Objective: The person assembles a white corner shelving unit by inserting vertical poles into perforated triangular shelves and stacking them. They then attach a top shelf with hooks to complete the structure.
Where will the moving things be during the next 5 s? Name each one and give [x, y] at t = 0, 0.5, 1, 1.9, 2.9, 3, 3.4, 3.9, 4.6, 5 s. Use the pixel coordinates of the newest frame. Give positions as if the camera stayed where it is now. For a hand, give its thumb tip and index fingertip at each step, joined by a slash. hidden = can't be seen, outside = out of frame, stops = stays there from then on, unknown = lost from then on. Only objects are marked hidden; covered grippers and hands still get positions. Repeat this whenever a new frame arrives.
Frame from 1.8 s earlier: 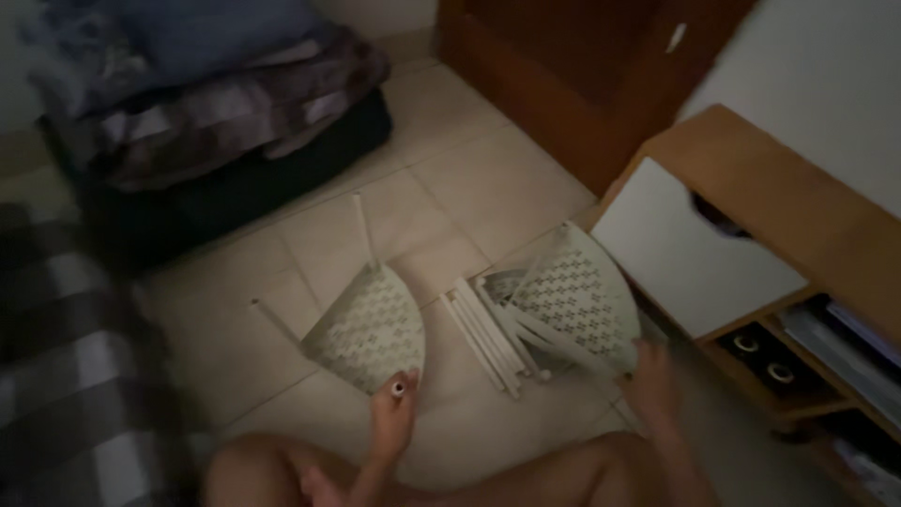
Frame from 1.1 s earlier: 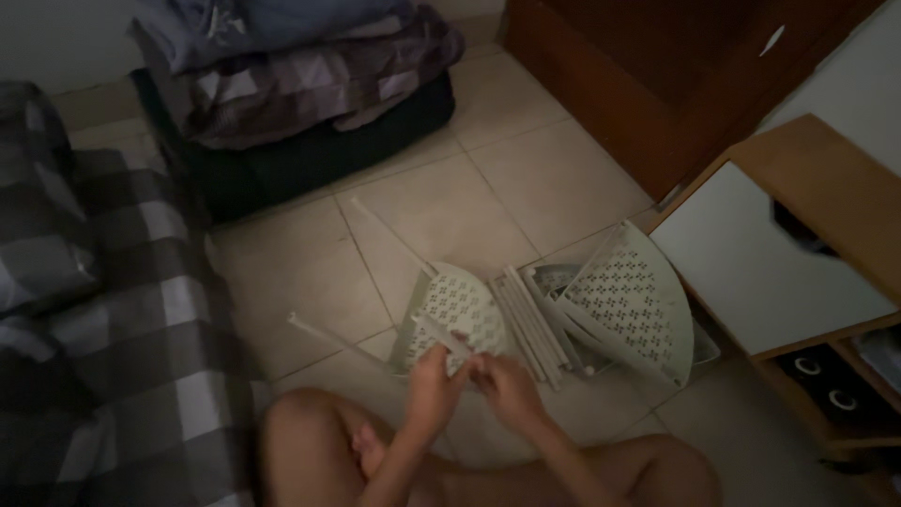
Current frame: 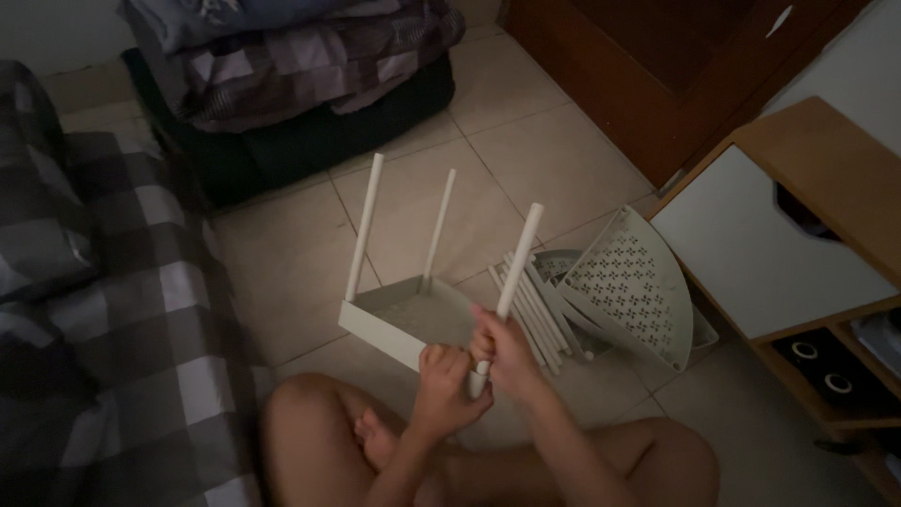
white perforated corner shelf: [415, 327] [413, 328] [413, 330] [411, 333] [397, 345] [397, 345] [398, 341] [401, 343] [365, 348] [381, 353]
white plastic pole: [512, 286] [519, 294] [525, 305] [519, 294] [526, 306] [527, 305] [528, 303] hidden hidden hidden
white plastic pole: [365, 228] [366, 229] [368, 236] [355, 242] [324, 273] [325, 271] [332, 268] [334, 268] [380, 283] [414, 281]
white plastic pole: [439, 225] [437, 226] [429, 225] [423, 226] [403, 224] [406, 225] [407, 224] [408, 223] [347, 228] [285, 289]
left hand: [485, 387]/[476, 364] [483, 395]/[473, 372] [487, 398]/[481, 376] [493, 390]/[479, 378] [471, 407]/[456, 396] [470, 410]/[456, 400] [470, 411]/[458, 399] [474, 411]/[464, 395] [413, 412]/[400, 383] [425, 395]/[414, 361]
right hand: [482, 308]/[496, 333] [500, 311]/[503, 340] [491, 308]/[502, 329] [499, 293]/[512, 324] [540, 346]/[536, 323] [541, 337]/[540, 317] [545, 347]/[535, 317] [511, 332]/[509, 308] [381, 268]/[370, 276] [411, 261]/[395, 267]

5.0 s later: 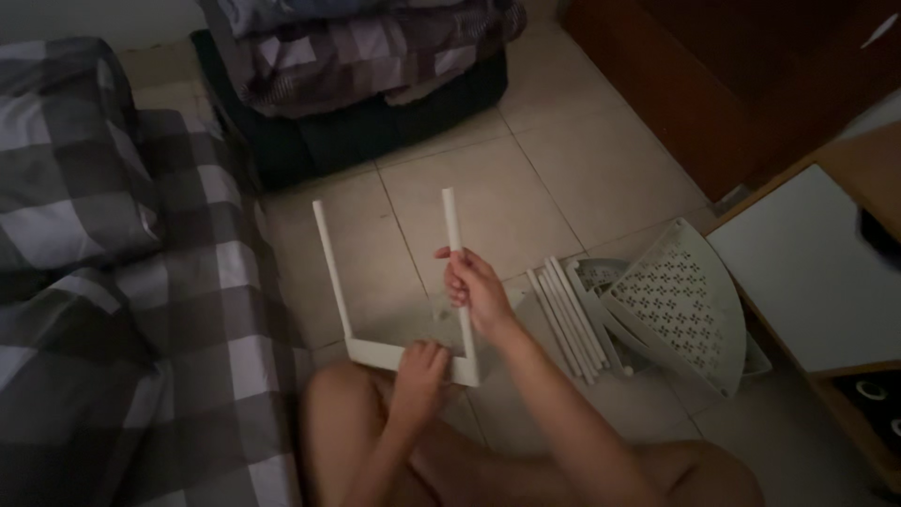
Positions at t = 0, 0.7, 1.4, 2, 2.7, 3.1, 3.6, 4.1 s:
white perforated corner shelf: [420, 342] [437, 352] [448, 354] [450, 331] [436, 339] [443, 333] stops
white plastic pole: [459, 273] [505, 278] [531, 272] [546, 263] [586, 272] [552, 302] [557, 303] [548, 307]
white plastic pole: [334, 270] [362, 277] [386, 268] [369, 258] [333, 275] stops
left hand: [458, 387]/[451, 353] [489, 400]/[489, 367] [500, 394]/[504, 358] [507, 383]/[513, 347] [456, 387]/[465, 365] [458, 382]/[468, 365] [463, 390]/[473, 364] [465, 393]/[472, 366]
right hand: [457, 254]/[440, 258] [493, 298]/[506, 322] [519, 277]/[523, 309] [529, 268]/[528, 299] [575, 302]/[586, 305] [572, 333]/[571, 315] [573, 335]/[580, 321] [570, 338]/[574, 325]

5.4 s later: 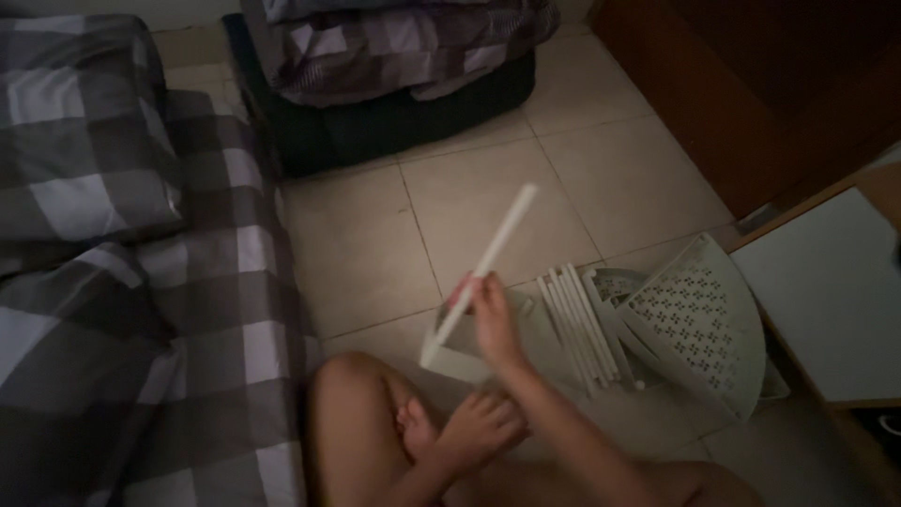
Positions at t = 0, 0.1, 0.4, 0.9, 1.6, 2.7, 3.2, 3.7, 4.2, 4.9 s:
white perforated corner shelf: [481, 342] [495, 340] [495, 341] [480, 355] [480, 347] [484, 321] [475, 325] [480, 307] [484, 307] [474, 304]
white plastic pole: [483, 268] [503, 265] [539, 270] [563, 303] [564, 309] [576, 326] [577, 319] [573, 318] [566, 327] [548, 363]
left hand: [520, 429]/[520, 412] [511, 430]/[507, 411] [510, 401]/[500, 354] [538, 433]/[526, 395] [534, 422]/[524, 394] [514, 409]/[511, 396] [502, 417]/[495, 404] [508, 395]/[508, 370] [493, 374]/[462, 349] [491, 363]/[476, 363]
right hand: [478, 279]/[463, 286] [500, 276]/[483, 283] [550, 281]/[525, 292] [527, 325]/[533, 344] [559, 320]/[553, 352] [578, 369]/[588, 362] [596, 362]/[591, 335] [593, 358]/[592, 331] [566, 358]/[580, 337] [525, 377]/[531, 366]

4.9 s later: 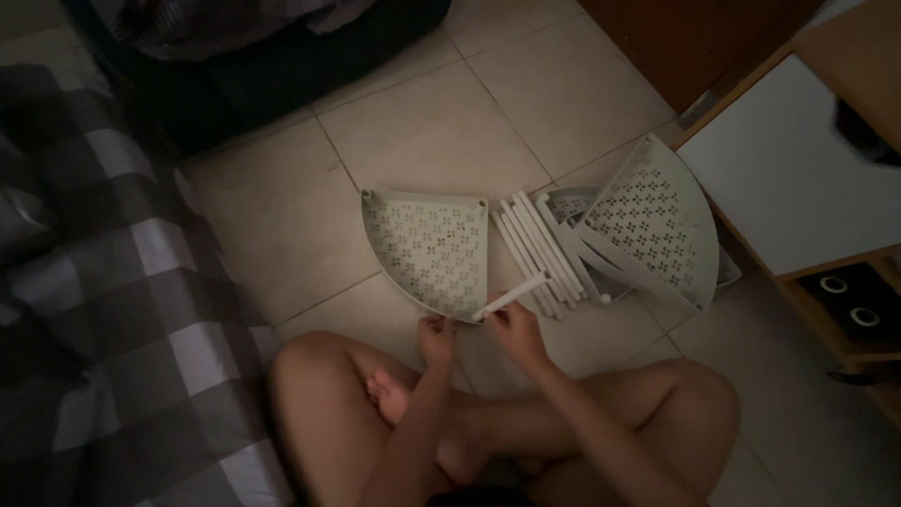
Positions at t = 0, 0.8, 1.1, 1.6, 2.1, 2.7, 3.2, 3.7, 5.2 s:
white plastic pole: [510, 297] [499, 302] [501, 304] [504, 304] [434, 304] [389, 315] [347, 298] [345, 298] [320, 209]
white plastic pole: hidden hidden hidden hidden hidden [513, 248] [545, 265] [514, 275] [441, 301]
left hand: [454, 307]/[439, 310] [454, 307]/[437, 311] [455, 306]/[438, 310] [455, 306]/[438, 309] [480, 345]/[476, 334] [447, 301]/[452, 282] [452, 314]/[461, 299] [453, 314]/[460, 300] [467, 305]/[471, 279]
right hand: [488, 314]/[493, 303] [485, 316]/[493, 305] [486, 317]/[493, 307] [487, 319]/[494, 307] [464, 310]/[474, 292] [522, 303]/[522, 289] [502, 291]/[505, 283] [497, 297]/[499, 288] [552, 303]/[551, 291]

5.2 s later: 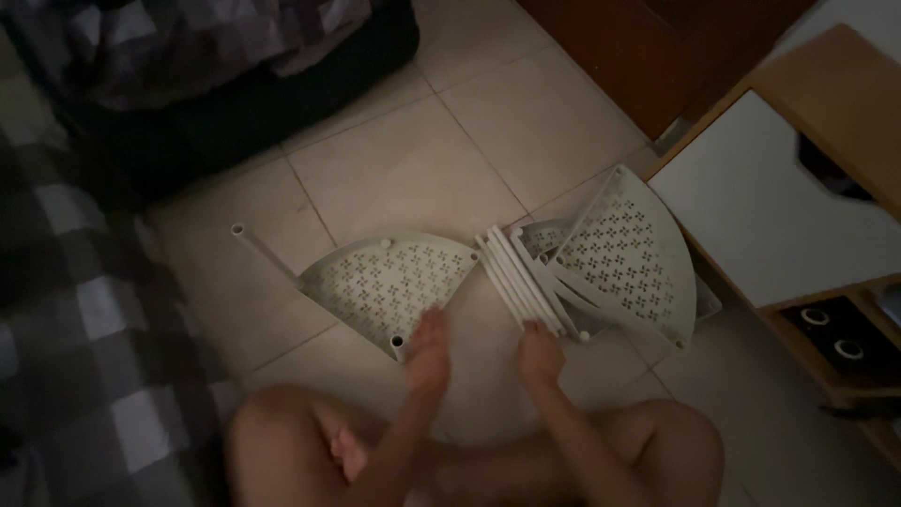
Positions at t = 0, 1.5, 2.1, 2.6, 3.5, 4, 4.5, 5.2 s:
white perforated corner shelf: [393, 286] [388, 285] [390, 283] [394, 290] [401, 307] stops
white plastic pole: [268, 255] [298, 200] [298, 193] [301, 201] [292, 200] stops
white plastic pole: [398, 349] [338, 344] [336, 341] [342, 341] [334, 338] stops
white plastic pole: [507, 286] [485, 293] [497, 279] [489, 277] stops
white perforated corner shelf: [632, 253] [632, 253] [632, 253] [632, 253] [633, 256] [647, 229] [481, 116] [379, 218]
left hand: [437, 343]/[440, 315] [426, 333]/[419, 332] [429, 330]/[420, 327] [434, 345]/[425, 323] [556, 256]/[550, 246] [563, 226]/[554, 211] [371, 185]/[360, 154] [310, 310]/[301, 288]
right hand: [527, 338]/[526, 324] [479, 307]/[484, 304] [484, 303]/[485, 294] [538, 314]/[546, 308] [677, 340]/[683, 333] [704, 320]/[689, 320] [612, 211]/[603, 200] [521, 231]/[517, 218]

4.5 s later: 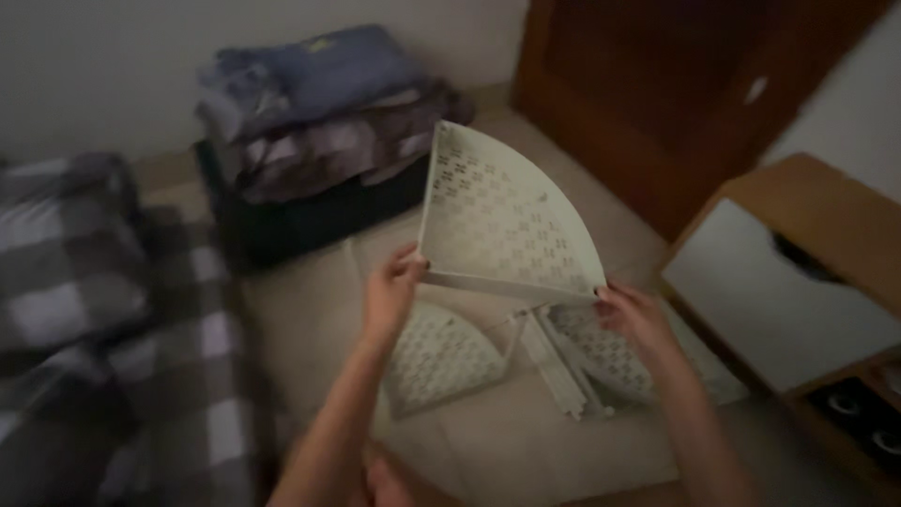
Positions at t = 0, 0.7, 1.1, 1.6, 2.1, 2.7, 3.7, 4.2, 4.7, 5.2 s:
white perforated corner shelf: [439, 358] [439, 358] [439, 358] [439, 358] [439, 358] [431, 402] [447, 376] [487, 362] [433, 383] [449, 382]
white plastic pole: [356, 279] [356, 279] hidden hidden hidden [348, 320] hidden hidden hidden hidden
white plastic pole: [383, 377] [383, 377] [383, 377] [383, 377] [383, 377] [426, 419] hidden hidden hidden hidden
white perforated corner shelf: [500, 221] [425, 292] [421, 297] [423, 299] [423, 299] [440, 309] [471, 283] [474, 282] [456, 291] [464, 294]
left hand: [422, 266]/[415, 246] [367, 361]/[359, 347] [369, 370]/[360, 355] [408, 389]/[390, 380] [515, 364]/[511, 357] [341, 353]/[330, 332] [424, 370]/[415, 363] [426, 378]/[416, 373] [469, 398]/[457, 392] [511, 400]/[495, 390]
right hand: [602, 290]/[598, 284] [533, 307]/[531, 299] [531, 309]/[528, 302] [528, 312]/[524, 307] [524, 335]/[524, 322] [539, 278]/[530, 278] [417, 366]/[419, 344] [426, 370]/[418, 354] [506, 378]/[508, 353] [567, 401]/[569, 393]

